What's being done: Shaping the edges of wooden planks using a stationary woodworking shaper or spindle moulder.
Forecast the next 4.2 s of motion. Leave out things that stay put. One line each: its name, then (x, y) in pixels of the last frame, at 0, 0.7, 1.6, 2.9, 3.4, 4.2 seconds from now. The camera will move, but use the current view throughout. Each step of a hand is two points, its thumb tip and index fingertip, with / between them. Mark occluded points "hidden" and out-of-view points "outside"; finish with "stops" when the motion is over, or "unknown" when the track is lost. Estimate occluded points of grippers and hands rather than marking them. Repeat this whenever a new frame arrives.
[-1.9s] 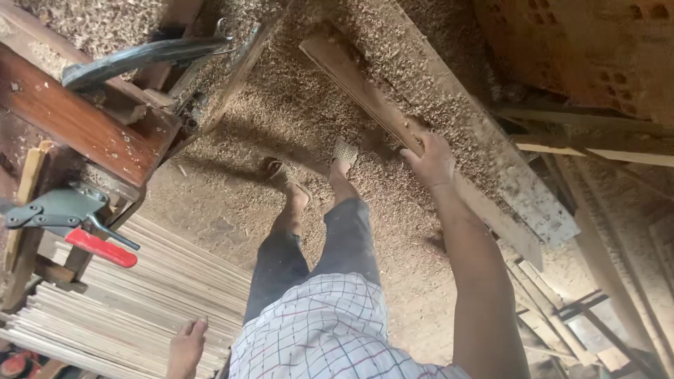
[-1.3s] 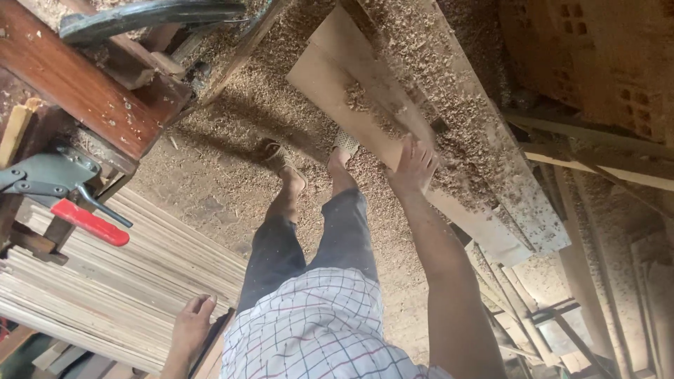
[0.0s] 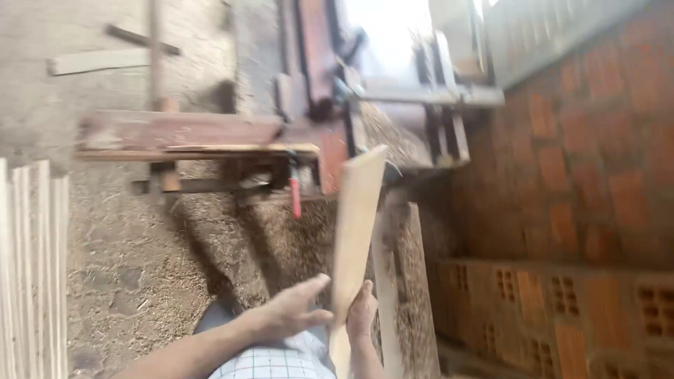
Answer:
golden-brown wooden plank: (354, 253) (158, 324) (116, 231) (206, 115) (206, 120) (183, 124)
left hand: (337, 308)/(328, 288) (119, 284)/(122, 304) (101, 232)/(94, 255) (271, 149)/(253, 132) (270, 163)/(270, 139) (261, 157)/(264, 128)
right hand: (370, 282)/(348, 286) (196, 303)/(188, 297) (308, 181)/(321, 162) (317, 118)/(316, 109) (315, 121)/(316, 112) (279, 201)/(288, 206)

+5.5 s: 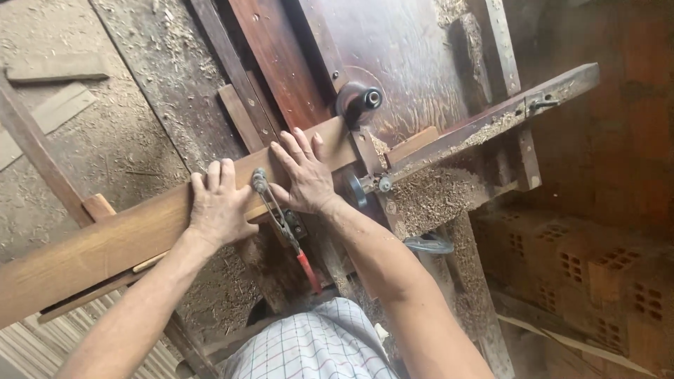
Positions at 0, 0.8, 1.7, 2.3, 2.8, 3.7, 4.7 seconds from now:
golden-brown wooden plank: (163, 221) (149, 198) (137, 190) (106, 170) (86, 135) outside (421, 367)
reddish wooden sliding carriage: (168, 256) (153, 235) (148, 220) (136, 197) (111, 165) (242, 346) (242, 346)
red-handled toggle clamp: (286, 226) (276, 206) (273, 190) (265, 164) (252, 141) (363, 355) (363, 355)
left hand: (255, 231)/(246, 189) (245, 210)/(242, 166) (240, 197)/(233, 158) (239, 169)/(216, 116) (220, 139)/(192, 94) outside outside
right hand: (270, 186)/(276, 142) (262, 164)/(266, 121) (258, 150)/(260, 105) (269, 157)/(276, 142) (267, 175)/(262, 164) outside/(378, 378) outside

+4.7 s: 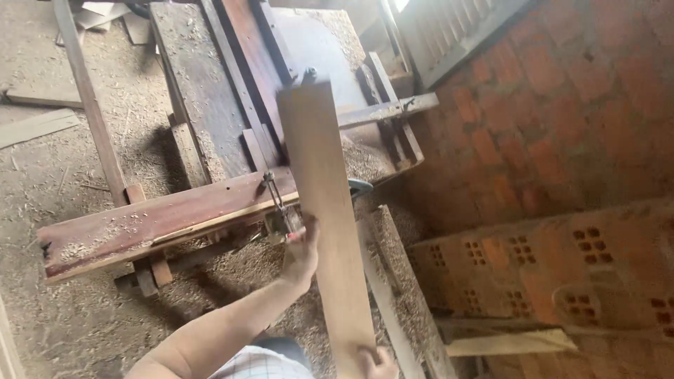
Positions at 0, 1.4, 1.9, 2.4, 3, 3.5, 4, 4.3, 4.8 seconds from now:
golden-brown wooden plank: (333, 242) (310, 212) (310, 201) (304, 198) (291, 147) (295, 178) (289, 149) (279, 115) (268, 108)
left hand: (311, 223)/(311, 249) (281, 116)/(254, 121) (280, 105)/(254, 111) (273, 86)/(251, 92) (258, 48)/(235, 52) (283, 124)/(257, 128) (273, 93)/(252, 95) (256, 55)/(239, 59) (270, 105)/(246, 106)

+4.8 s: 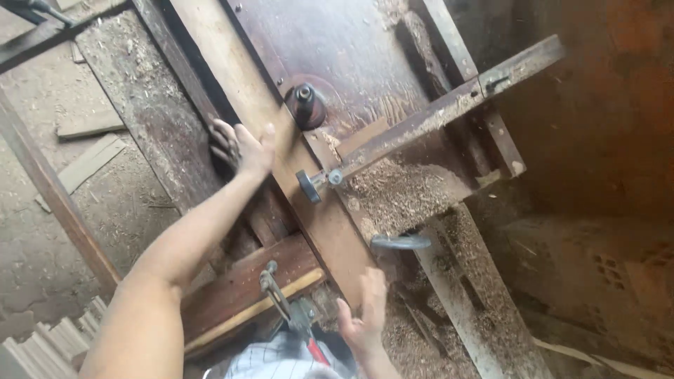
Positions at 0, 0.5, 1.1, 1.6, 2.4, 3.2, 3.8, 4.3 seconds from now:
golden-brown wooden plank: (269, 126) (270, 110) (248, 83) (226, 42) outside outside hidden hidden
reddish wooden sliding carriage: (211, 305) (211, 305) (211, 305) (211, 305) (211, 305) (203, 296) (206, 323) (184, 288)
red-handled toggle clamp: (297, 316) (297, 316) (297, 316) (297, 316) (297, 316) (292, 294) (292, 334) (292, 329)
left hand: (268, 126)/(240, 130) (292, 162)/(261, 154) (262, 104)/(234, 100) (230, 52)/(199, 47) (192, 91)/(191, 101) (164, 121)/(176, 123) (202, 356)/(176, 269) (224, 307)/(199, 301)
right hand: (342, 299)/(370, 278) (310, 290)/(314, 256) (269, 237)/(273, 192) (235, 180)/(240, 135) (148, 181)/(153, 152) (292, 321)/(300, 283) (296, 340)/(298, 314) outside/(333, 356)

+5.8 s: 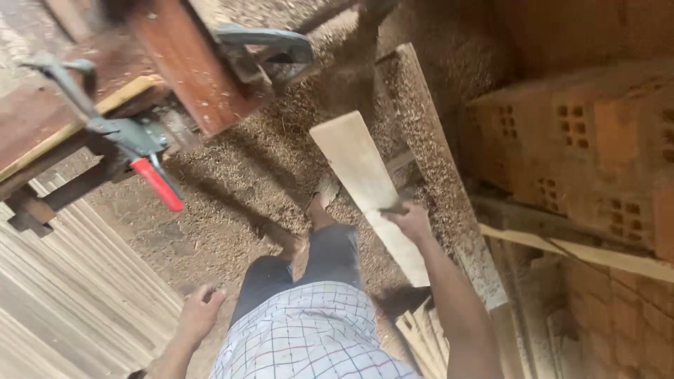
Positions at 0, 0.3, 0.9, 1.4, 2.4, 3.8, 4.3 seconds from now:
pale greyish wooden plank: (377, 200) (359, 199) (109, 346) (172, 312) outside outside (3, 149)
red-handled toggle clamp: (126, 137) (126, 137) (126, 137) (126, 137) (126, 137) (126, 137) (188, 149)
left hand: (222, 293)/(216, 292) (245, 305)/(237, 296) (106, 346)/(121, 333) (135, 334)/(142, 352) (56, 93)/(59, 119) (133, 148)/(115, 104) (134, 143)/(112, 92)
right hand: (385, 216)/(392, 210) (351, 231)/(350, 234) outside/(86, 355) (162, 258)/(179, 220) (156, 158)/(166, 143) (155, 55)/(162, 38) (176, 215)/(207, 179)

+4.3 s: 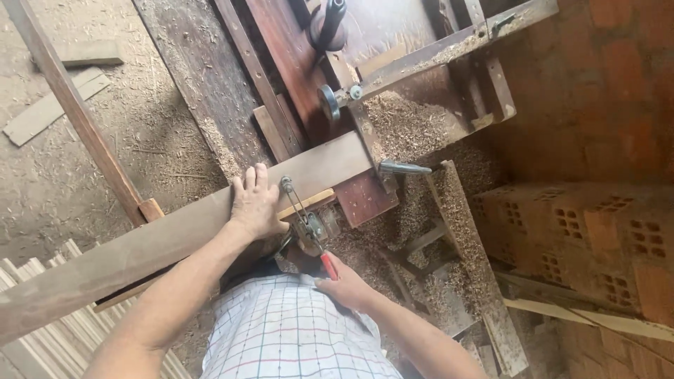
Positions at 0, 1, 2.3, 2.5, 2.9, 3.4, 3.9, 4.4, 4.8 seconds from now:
pale greyish wooden plank: (179, 237) (149, 160) (144, 77) (139, 77) (137, 67) (132, 69) (109, 56) (92, 45) (71, 173)
reddish wooden sliding carriage: (195, 263) (166, 181) (128, 115) (123, 112) (119, 107) (118, 107) (115, 87) (83, 63) (170, 135)
red-handled toggle clamp: (311, 228) (279, 174) (249, 122) (249, 120) (246, 116) (248, 114) (242, 71) (232, 59) (284, 144)
left hand: (285, 228)/(269, 190) (254, 167)/(250, 123) (225, 110)/(222, 62) (225, 108)/(221, 60) (223, 101)/(218, 53) (222, 99)/(216, 51) (218, 75)/(206, 32) (204, 54)/(172, 17) (123, 131)/(100, 145)
right hand: (316, 284)/(324, 251) (266, 133)/(271, 95) (239, 69)/(240, 33) (238, 66)/(240, 31) (238, 62)/(240, 26) (235, 60)/(238, 24) (241, 60)/(252, 51) (240, 74)/(234, 80) (298, 176)/(295, 161)

